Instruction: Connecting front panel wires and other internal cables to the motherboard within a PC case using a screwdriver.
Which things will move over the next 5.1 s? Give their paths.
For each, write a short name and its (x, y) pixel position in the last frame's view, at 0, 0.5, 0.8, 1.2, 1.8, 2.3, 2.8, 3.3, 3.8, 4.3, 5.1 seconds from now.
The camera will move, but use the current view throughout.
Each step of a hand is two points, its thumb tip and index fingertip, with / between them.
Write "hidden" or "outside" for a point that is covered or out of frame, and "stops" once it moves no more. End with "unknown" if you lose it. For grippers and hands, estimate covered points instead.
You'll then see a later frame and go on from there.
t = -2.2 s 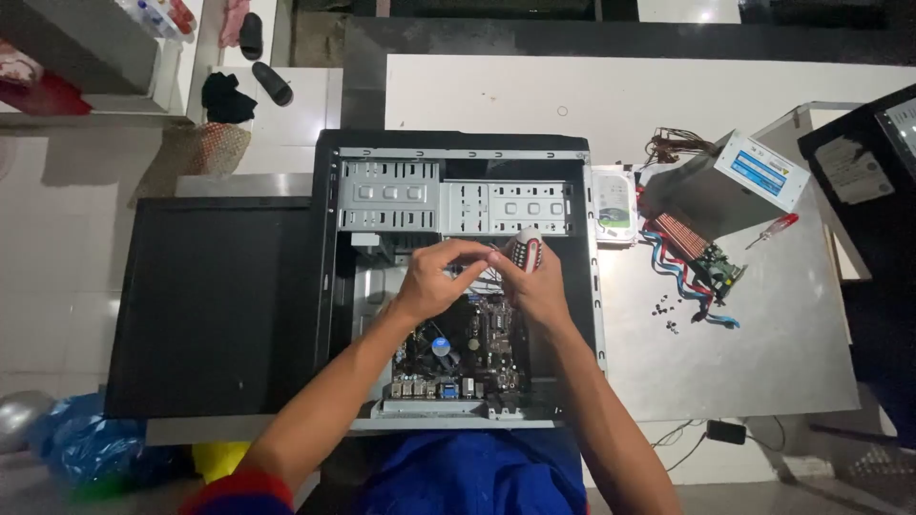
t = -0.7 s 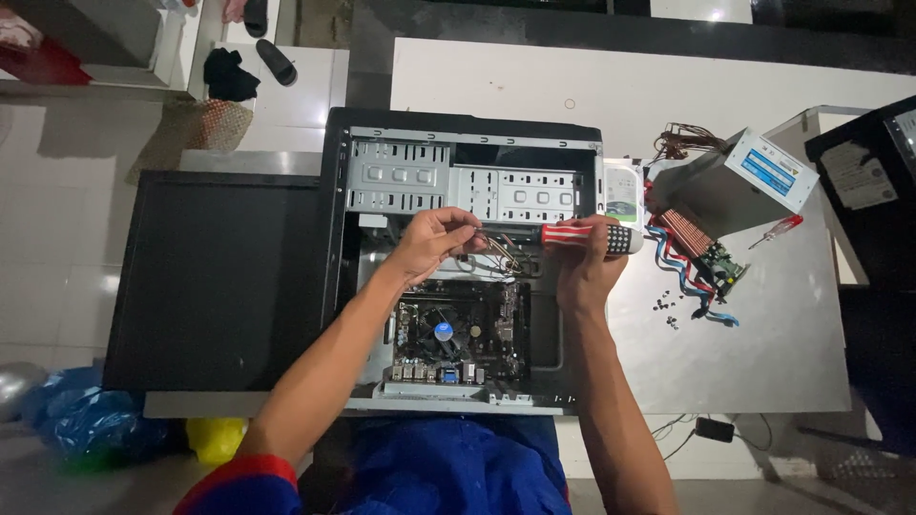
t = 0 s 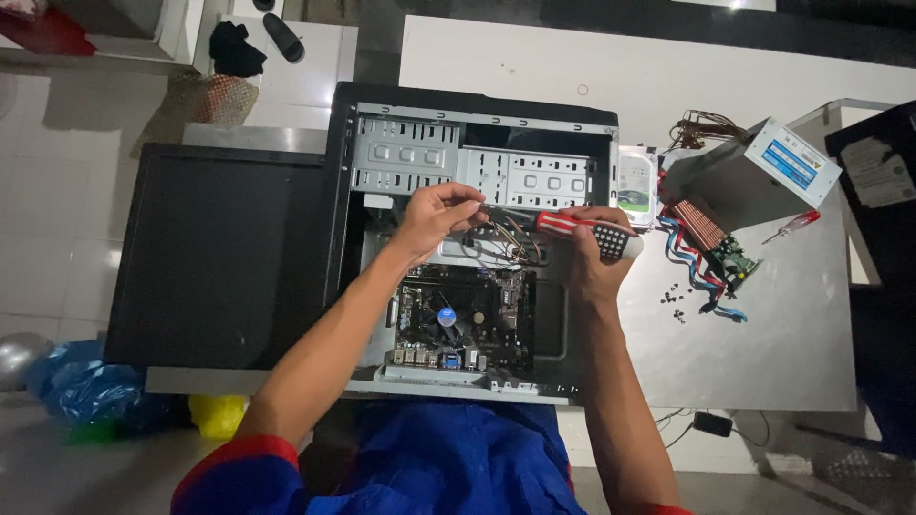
red and white flag-pattern screwdriver: (561, 226) (559, 210) (556, 207) (558, 207) (562, 209) (582, 281) (528, 336) (515, 346) (513, 347) (513, 348) (505, 360)
left hand: (477, 205)/(481, 196) (475, 197)/(476, 186) (473, 196)/(474, 178) (473, 195)/(476, 184) (476, 198)/(480, 182) (485, 209)/(493, 205) (499, 227)/(505, 225) (500, 236)/(505, 231) (499, 237)/(504, 232) (499, 240)/(504, 235) (492, 367)/(520, 353)
right hand: (577, 224)/(581, 216) (573, 210)/(615, 203) (582, 211)/(612, 198) (585, 211)/(612, 197) (596, 209)/(618, 200) (604, 285)/(643, 269) (534, 351)/(547, 323) (518, 362)/(521, 336) (515, 365)/(518, 338) (516, 363)/(519, 335) (486, 375)/(520, 355)

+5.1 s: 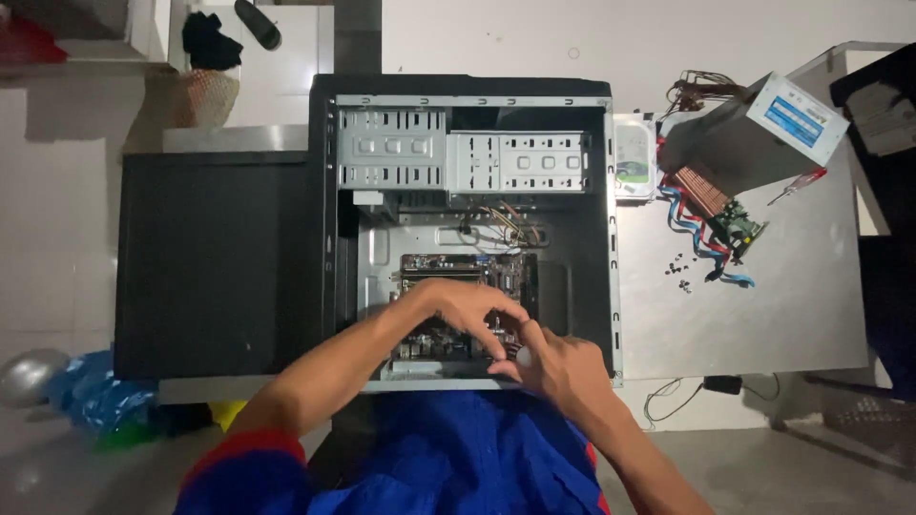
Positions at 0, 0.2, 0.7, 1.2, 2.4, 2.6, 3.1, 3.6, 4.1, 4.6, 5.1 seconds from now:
left hand: (503, 359)/(530, 342) (509, 355)/(525, 353) (495, 359)/(514, 346) (499, 369)/(520, 355) (504, 358)/(527, 354) (504, 351)/(529, 352) (505, 366)/(525, 357) (510, 360)/(526, 355) (508, 360)/(520, 355) (506, 359)/(526, 351) (497, 363)/(521, 360)
right hand: (497, 366)/(530, 344) (487, 390)/(511, 321) (493, 361)/(522, 336) (498, 367)/(510, 336) (510, 363)/(528, 351) (536, 382)/(496, 363) (516, 374)/(507, 356) (519, 387)/(507, 363) (510, 379)/(520, 353) (506, 368)/(530, 349) (512, 359)/(513, 350)

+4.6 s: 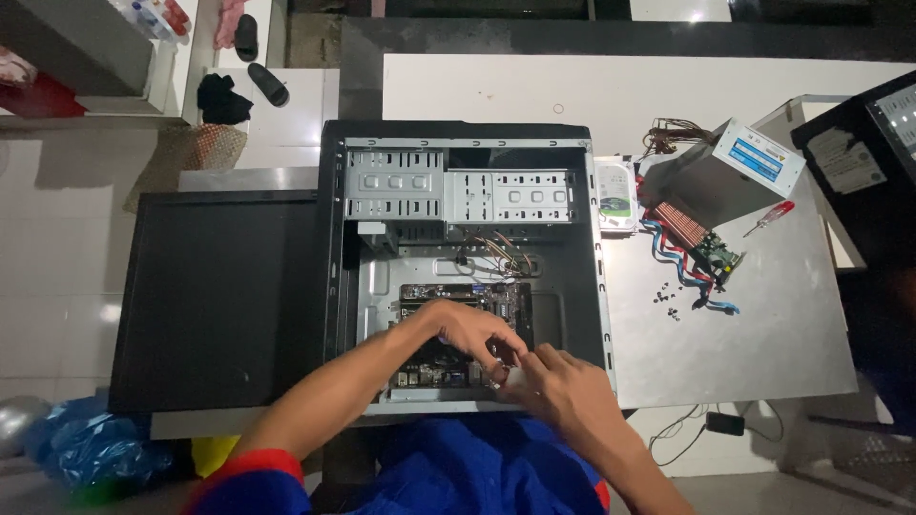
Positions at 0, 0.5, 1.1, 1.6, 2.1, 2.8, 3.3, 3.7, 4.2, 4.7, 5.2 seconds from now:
red and white flag-pattern screwdriver: (508, 370) (508, 370) (505, 372) (500, 364) (499, 371) (499, 371) (504, 372) (499, 380) (500, 385) (503, 380) (501, 388)
left hand: (503, 380)/(522, 374) (494, 386)/(518, 383) (494, 395)/(525, 383) (489, 389)/(527, 377) (488, 398)/(509, 385) (487, 389)/(519, 375) (506, 356)/(520, 341) (491, 312)/(490, 293) stops
right hand: (503, 388)/(526, 368) (508, 378)/(509, 368) (494, 392)/(506, 354) (501, 394)/(494, 384) (500, 404)/(499, 354) (517, 399)/(488, 376) (504, 398)/(501, 369) (504, 396)/(499, 374) (496, 392)/(500, 376) (502, 393)/(502, 364) (500, 402)/(495, 376)

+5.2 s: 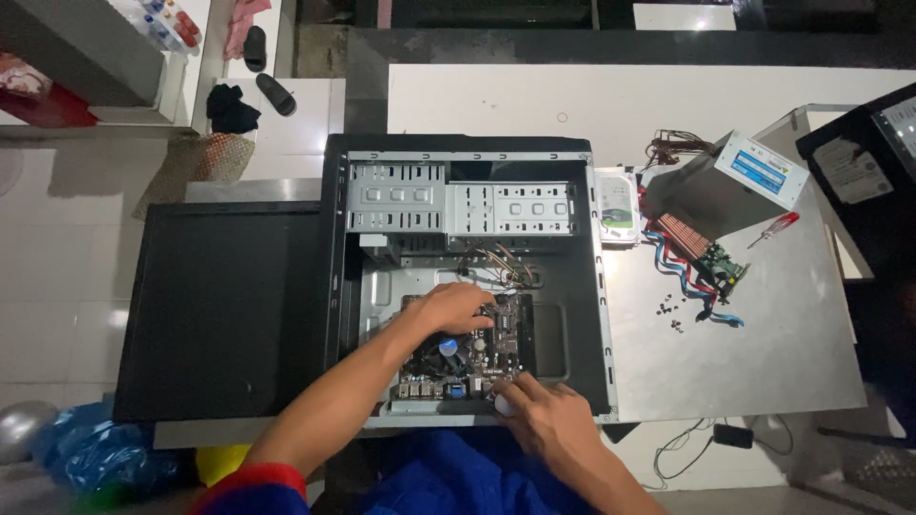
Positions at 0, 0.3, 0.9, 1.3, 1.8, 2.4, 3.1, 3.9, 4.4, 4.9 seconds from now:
red and white flag-pattern screwdriver: (501, 399) (500, 399) (514, 377) (789, 341) (719, 320) (690, 308) (684, 301) (690, 290) (684, 284) (664, 250)
left hand: (491, 326)/(493, 301) (491, 325)/(493, 304) (492, 326)/(490, 306) (491, 325)/(491, 306) (493, 318)/(493, 303) (494, 320)/(493, 304) (495, 320)/(494, 304) (493, 321)/(492, 305) (492, 320)/(492, 306) (513, 292)/(518, 288)
right hand: (500, 413)/(495, 387) (498, 416)/(496, 384) (518, 394)/(520, 368) (778, 386)/(797, 338) (692, 316)/(702, 316) (677, 317)/(679, 313) (671, 314)/(677, 312) (677, 299)/(681, 299) (673, 297)/(681, 298) (632, 243)/(640, 257)

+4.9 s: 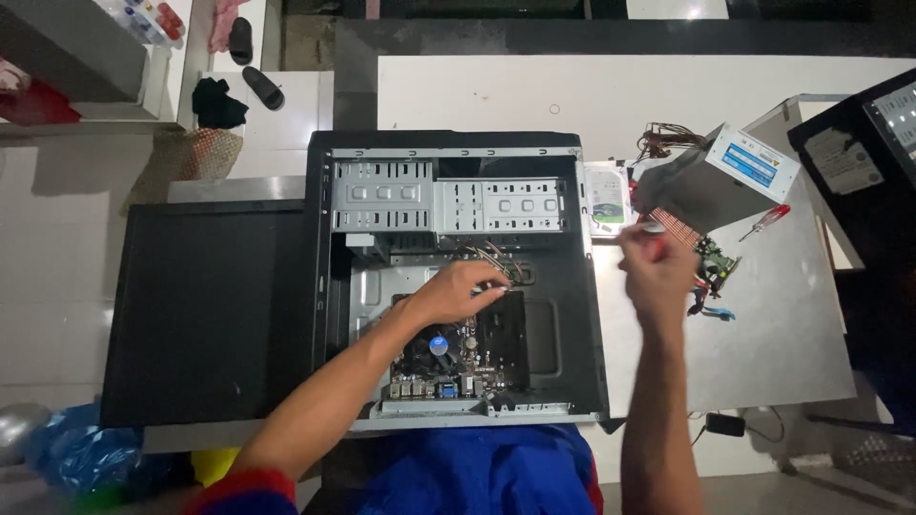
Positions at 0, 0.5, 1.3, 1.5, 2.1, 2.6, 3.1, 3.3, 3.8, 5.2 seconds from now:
red and white flag-pattern screwdriver: (654, 246) (519, 244) (524, 246) (516, 249) (523, 262) (521, 264) (516, 270) (517, 269) (689, 269) (693, 329)
small black screw: hidden (488, 247) (463, 235) (460, 236) (479, 250) (481, 261) (480, 264) (482, 264) hidden hidden
left hand: (503, 290)/(508, 285) (490, 250)/(495, 249) (460, 231)/(466, 235) (459, 234)/(463, 238) (467, 245)/(474, 247) (472, 256)/(477, 254) (481, 264)/(487, 260) (483, 263)/(489, 261) (485, 254)/(494, 255) (483, 253)/(492, 257)
right hand: (622, 239)/(630, 253) (486, 251)/(492, 247) (520, 233)/(502, 222) (506, 253)/(503, 221) (491, 266)/(496, 250) (488, 265)/(492, 255) (481, 270)/(482, 259) (486, 271)/(486, 261) (659, 247)/(666, 243) (669, 330)/(677, 323)

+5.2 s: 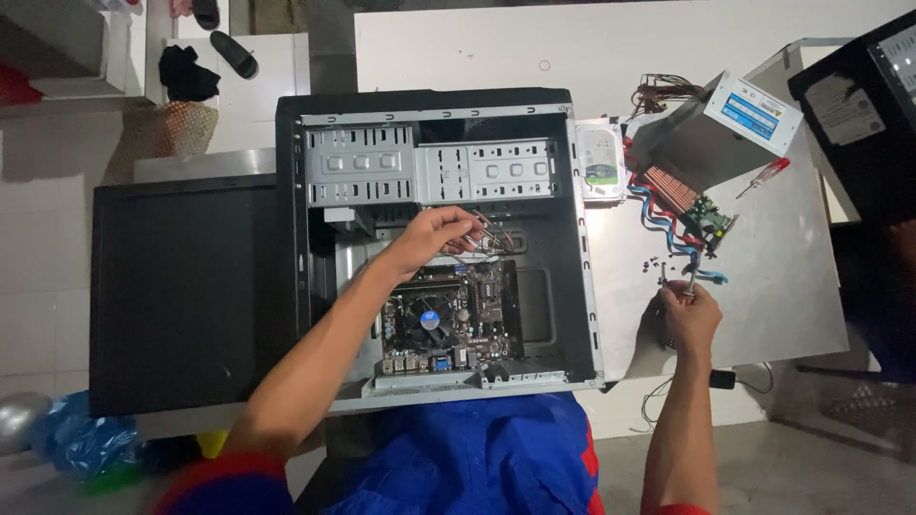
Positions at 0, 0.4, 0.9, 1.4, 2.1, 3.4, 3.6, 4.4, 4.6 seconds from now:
red and white flag-pattern screwdriver: (688, 290) (672, 270) (661, 259) (666, 257) (656, 269) (698, 276) (693, 275) (668, 260) (668, 261)
right hand: (664, 292)/(672, 285) (655, 265)/(657, 261) (649, 262)/(648, 259) (652, 258)/(652, 260) (680, 232)/(664, 234) (688, 284)/(686, 282) (678, 278)/(680, 277) (656, 262)/(653, 258) (655, 260)/(654, 258)

